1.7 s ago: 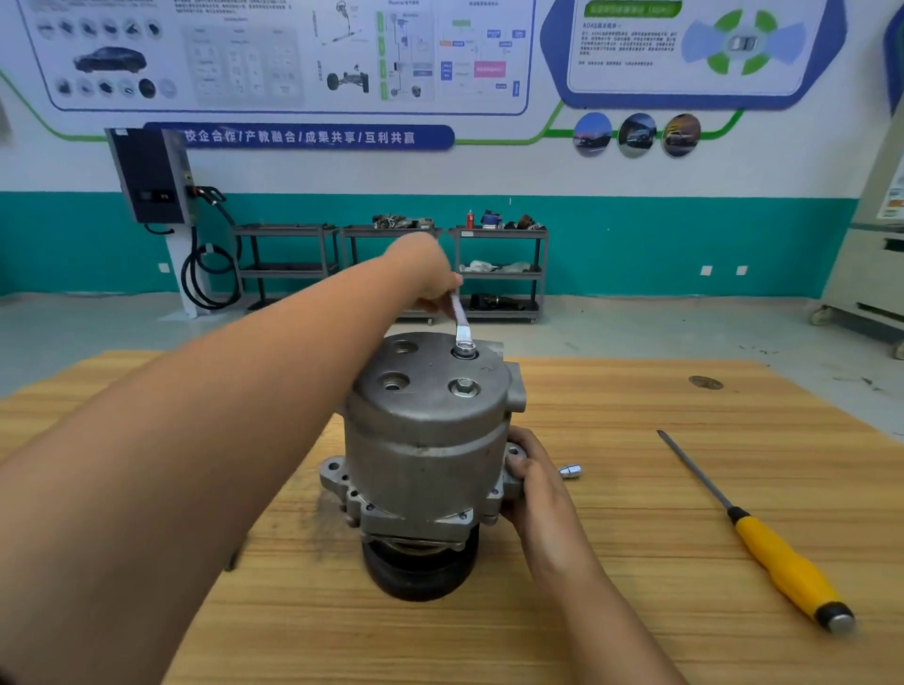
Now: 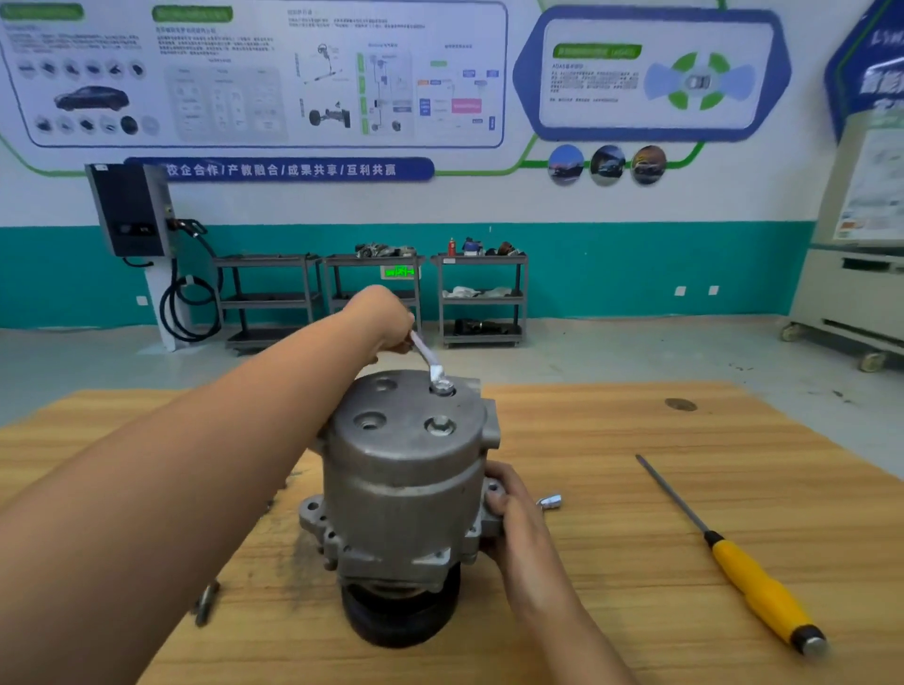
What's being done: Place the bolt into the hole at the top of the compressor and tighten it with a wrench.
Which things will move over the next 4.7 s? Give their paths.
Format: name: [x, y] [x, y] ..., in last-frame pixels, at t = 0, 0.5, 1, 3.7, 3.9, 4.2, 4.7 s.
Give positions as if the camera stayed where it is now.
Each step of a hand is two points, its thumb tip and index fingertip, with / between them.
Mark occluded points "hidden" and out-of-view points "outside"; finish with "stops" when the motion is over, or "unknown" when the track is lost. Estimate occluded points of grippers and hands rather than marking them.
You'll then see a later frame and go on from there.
silver ring wrench: hidden [479, 393] [425, 403] [579, 491] [562, 493] [537, 495] [538, 492]
steel flange bolt: [184, 591] [184, 591] [184, 591] [184, 591] [184, 591] [179, 592] [215, 576]

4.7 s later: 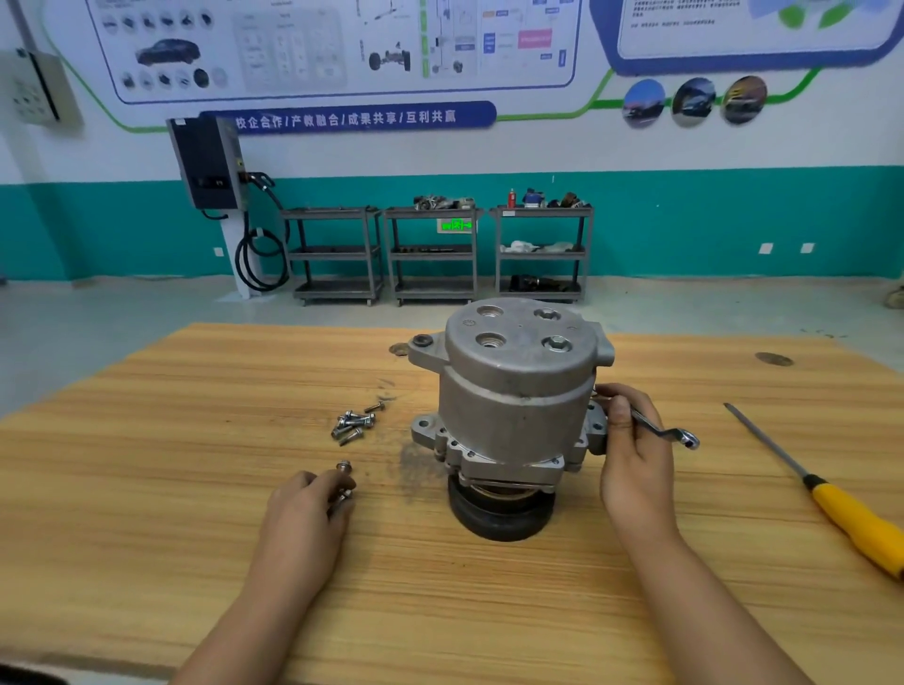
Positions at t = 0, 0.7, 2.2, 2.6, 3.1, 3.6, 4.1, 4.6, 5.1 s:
silver ring wrench: [643, 419] [642, 422] [641, 424] [683, 423] [680, 290] [627, 264] [616, 296] [605, 328] [590, 344]
steel flange bolt: [343, 472] [465, 334] [497, 327] [492, 322] stops
steel flange bolt: [342, 497] hidden hidden [298, 519] stops
left hand: [348, 498]/[351, 481] [449, 318]/[447, 319] [484, 321]/[506, 306] [508, 434]/[407, 334] [506, 451]/[421, 354] [500, 450]/[445, 369] [509, 455]/[450, 370] stops
right hand: [618, 395]/[595, 388] [619, 397]/[592, 392] [617, 398]/[587, 390] [645, 400]/[611, 381] [658, 265]/[608, 273] [625, 243]/[616, 248] [629, 270]/[603, 284] [626, 305]/[586, 316] [597, 326]/[567, 328]

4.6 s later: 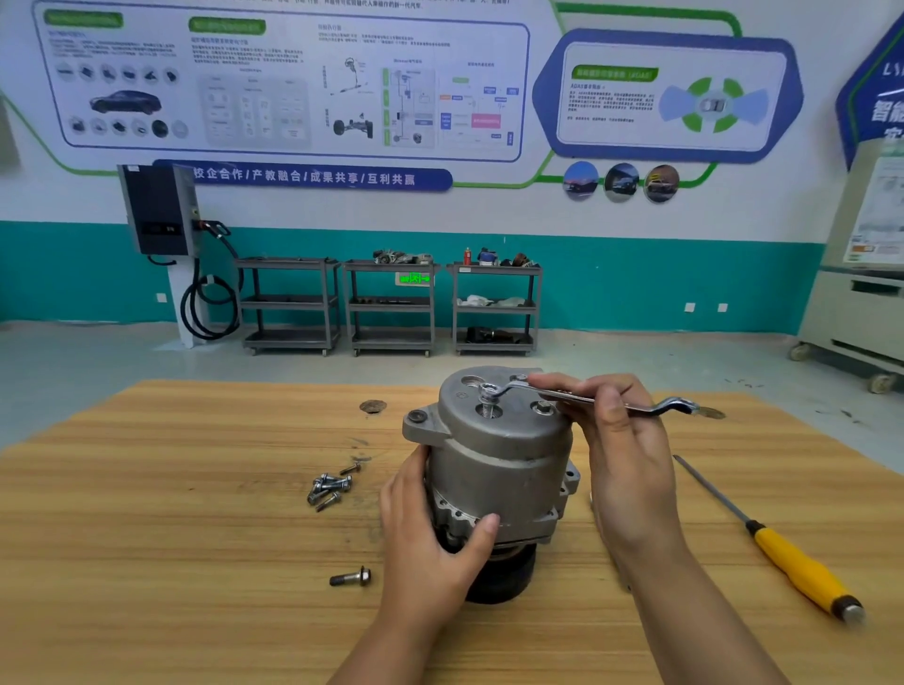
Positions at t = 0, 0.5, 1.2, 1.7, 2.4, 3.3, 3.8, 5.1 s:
silver ring wrench: [588, 401] [579, 417] [460, 423] [415, 372] [523, 357] [568, 384] [530, 442] [521, 376]
right hand: [605, 383]/[570, 389] [585, 402]/[558, 402] [483, 405]/[451, 371] [459, 373]/[454, 372] [500, 366]/[554, 363] [600, 387]/[588, 374] [580, 493]/[581, 425] [526, 354]/[517, 355]

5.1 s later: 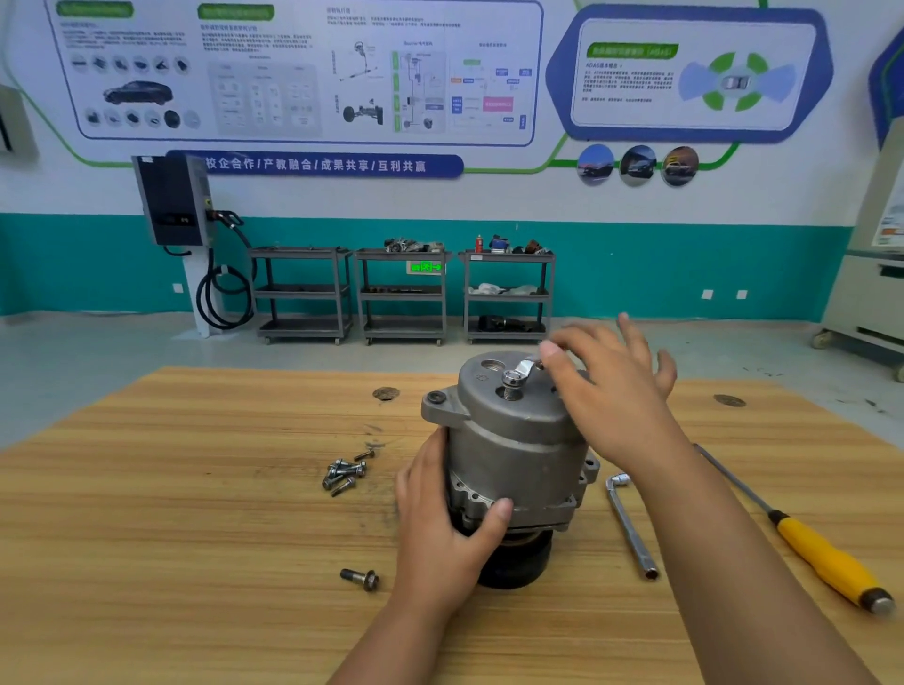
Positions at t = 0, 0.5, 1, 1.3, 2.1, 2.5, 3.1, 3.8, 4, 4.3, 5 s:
silver ring wrench: [537, 362] [609, 397] [496, 400] [422, 394] [589, 376] [564, 412] [453, 430] [517, 345] [548, 355] [582, 384] [445, 431]
left hand: [513, 502]/[459, 420] [510, 501]/[461, 420] [508, 487]/[468, 432] [509, 498]/[452, 419] [511, 499]/[460, 420] [507, 500]/[454, 421] [503, 500]/[455, 440] [515, 500]/[459, 417] stops
right hand: [542, 339]/[533, 340] [670, 402]/[662, 379] [495, 447]/[442, 428] [454, 375]/[438, 350] [569, 370]/[566, 358] [596, 444]/[558, 424] [460, 428]/[429, 345] [487, 351]/[492, 302] [510, 346]/[511, 340] [598, 380]/[570, 360] [463, 433]/[420, 387]

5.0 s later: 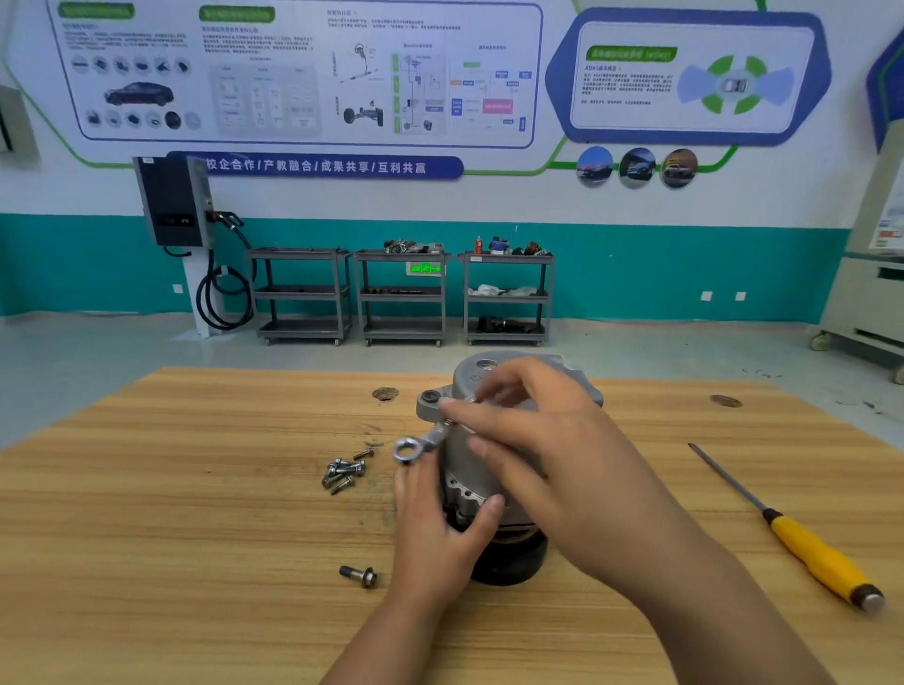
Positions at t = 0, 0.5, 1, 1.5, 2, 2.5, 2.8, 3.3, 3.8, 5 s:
silver ring wrench: [444, 428] [456, 335] [552, 375] [523, 422] [417, 371] [513, 344] [567, 371] [566, 424] [439, 413] [568, 397]
right hand: [461, 429]/[419, 385] [445, 376]/[446, 335] [549, 380]/[537, 336] [503, 488]/[491, 478] [457, 386]/[423, 346] [486, 364]/[467, 346] [582, 370]/[549, 340] [613, 475]/[586, 431] [446, 402]/[436, 383] [566, 446]/[561, 396]

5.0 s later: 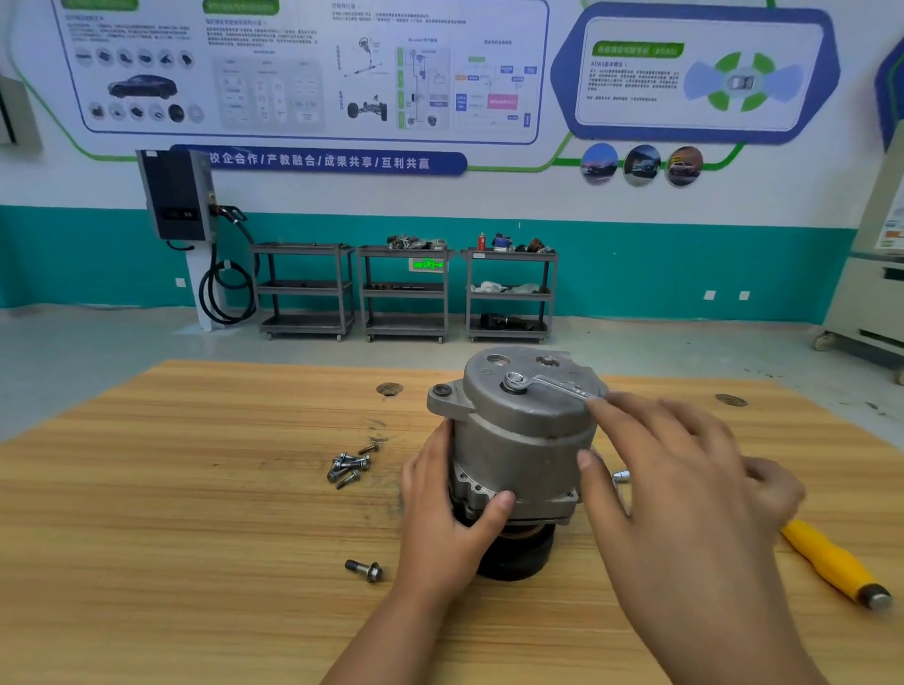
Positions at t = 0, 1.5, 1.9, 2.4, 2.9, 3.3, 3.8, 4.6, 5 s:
silver ring wrench: [579, 394] [511, 342] [588, 368] [595, 427] [430, 442] [458, 343] [563, 370] [473, 427] [424, 361]
left hand: [514, 493]/[463, 413] [517, 492]/[464, 411] [516, 495]/[467, 416] [510, 493]/[461, 412] [515, 482]/[474, 429] [519, 497]/[461, 414] stops
right hand: [577, 443]/[572, 393] [513, 348]/[498, 320] [607, 369]/[593, 341] [668, 457]/[657, 437] [426, 432]/[410, 405] [478, 346]/[477, 342] [575, 354]/[561, 350] [486, 417]/[465, 391] [435, 347]/[457, 359]

